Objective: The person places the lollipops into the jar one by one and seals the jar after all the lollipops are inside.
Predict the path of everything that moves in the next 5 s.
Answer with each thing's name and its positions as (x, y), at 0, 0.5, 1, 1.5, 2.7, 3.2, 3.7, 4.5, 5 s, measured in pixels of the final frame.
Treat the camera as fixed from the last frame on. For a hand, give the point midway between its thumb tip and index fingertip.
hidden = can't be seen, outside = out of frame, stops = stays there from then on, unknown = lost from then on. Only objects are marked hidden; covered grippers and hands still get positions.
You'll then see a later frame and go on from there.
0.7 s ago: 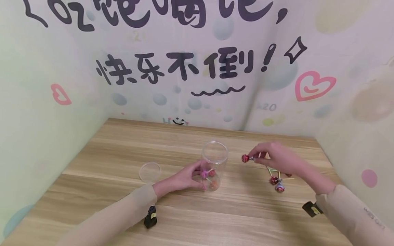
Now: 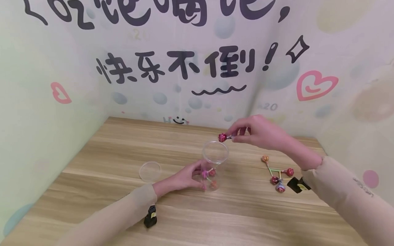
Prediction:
red lollipop with yellow stick: (223, 137) (213, 148) (209, 151) (209, 151) (209, 158) (206, 182) stops
right hand: (229, 139) (218, 148) (215, 150) (215, 151) (212, 156) (210, 153) (217, 144) (257, 143) (264, 161)

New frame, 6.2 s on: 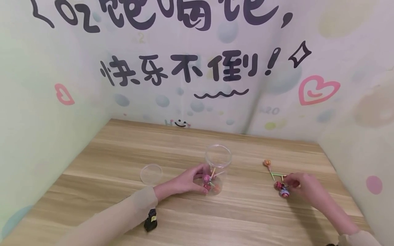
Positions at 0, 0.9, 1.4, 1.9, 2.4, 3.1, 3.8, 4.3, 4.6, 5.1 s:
dark red lollipop: (279, 185) (266, 163) (252, 145) (239, 139) (224, 142) (213, 155) (213, 158) (212, 160) (212, 160) (211, 184)
right hand: (285, 186) (270, 164) (256, 146) (244, 139) (231, 141) (218, 152) (217, 155) stops

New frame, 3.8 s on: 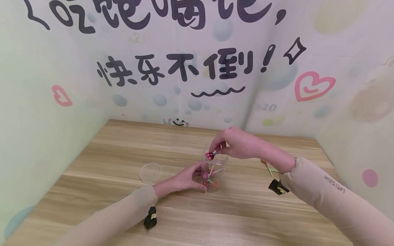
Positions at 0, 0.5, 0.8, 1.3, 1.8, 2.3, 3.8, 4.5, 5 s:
dark red lollipop: (211, 156) (210, 157) (210, 158) (209, 181) (209, 181) (209, 181) hidden hidden hidden
orange lollipop: (263, 161) (263, 161) (263, 161) (263, 161) (263, 161) (263, 161) (265, 160) (260, 161) (254, 164)
right hand: (214, 152) (212, 154) (212, 154) (212, 151) (218, 146) (239, 139) (266, 164) (264, 168) (259, 168)

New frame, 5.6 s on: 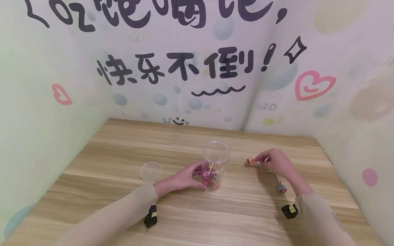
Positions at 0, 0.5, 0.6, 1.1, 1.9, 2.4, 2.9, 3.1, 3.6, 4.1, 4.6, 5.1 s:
orange lollipop: (251, 161) (247, 145) (245, 141) (228, 133) (212, 151) (211, 154) (209, 157) (210, 157) (210, 158) (205, 177) stops
right hand: (257, 163) (253, 147) (252, 144) (236, 135) (219, 149) (216, 152) (214, 152) (215, 153) (214, 153) (210, 149) (227, 142) (257, 151)

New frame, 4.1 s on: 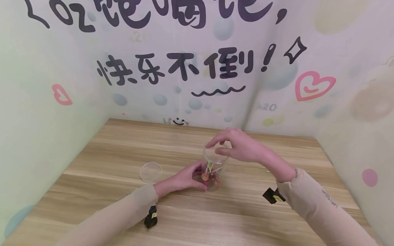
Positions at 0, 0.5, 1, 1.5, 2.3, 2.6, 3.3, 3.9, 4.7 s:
blue and pink lollipop: (281, 187) (281, 187) (281, 187) (281, 187) (281, 187) (281, 188) (271, 184) (265, 184) (246, 146)
right hand: (210, 150) (227, 143) (257, 151) (273, 166) (276, 180) (277, 182) (272, 184) (269, 184) (251, 147)

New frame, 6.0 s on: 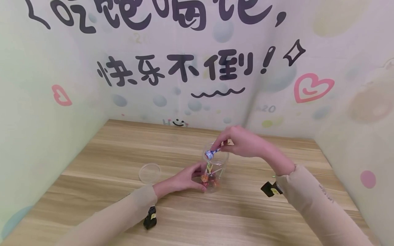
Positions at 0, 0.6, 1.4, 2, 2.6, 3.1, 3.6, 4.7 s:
blue and pink lollipop: (210, 154) (209, 159) (210, 185) stops
right hand: (215, 151) (212, 155) (211, 151) (235, 142) (261, 153) (279, 161) (290, 171) (286, 171)

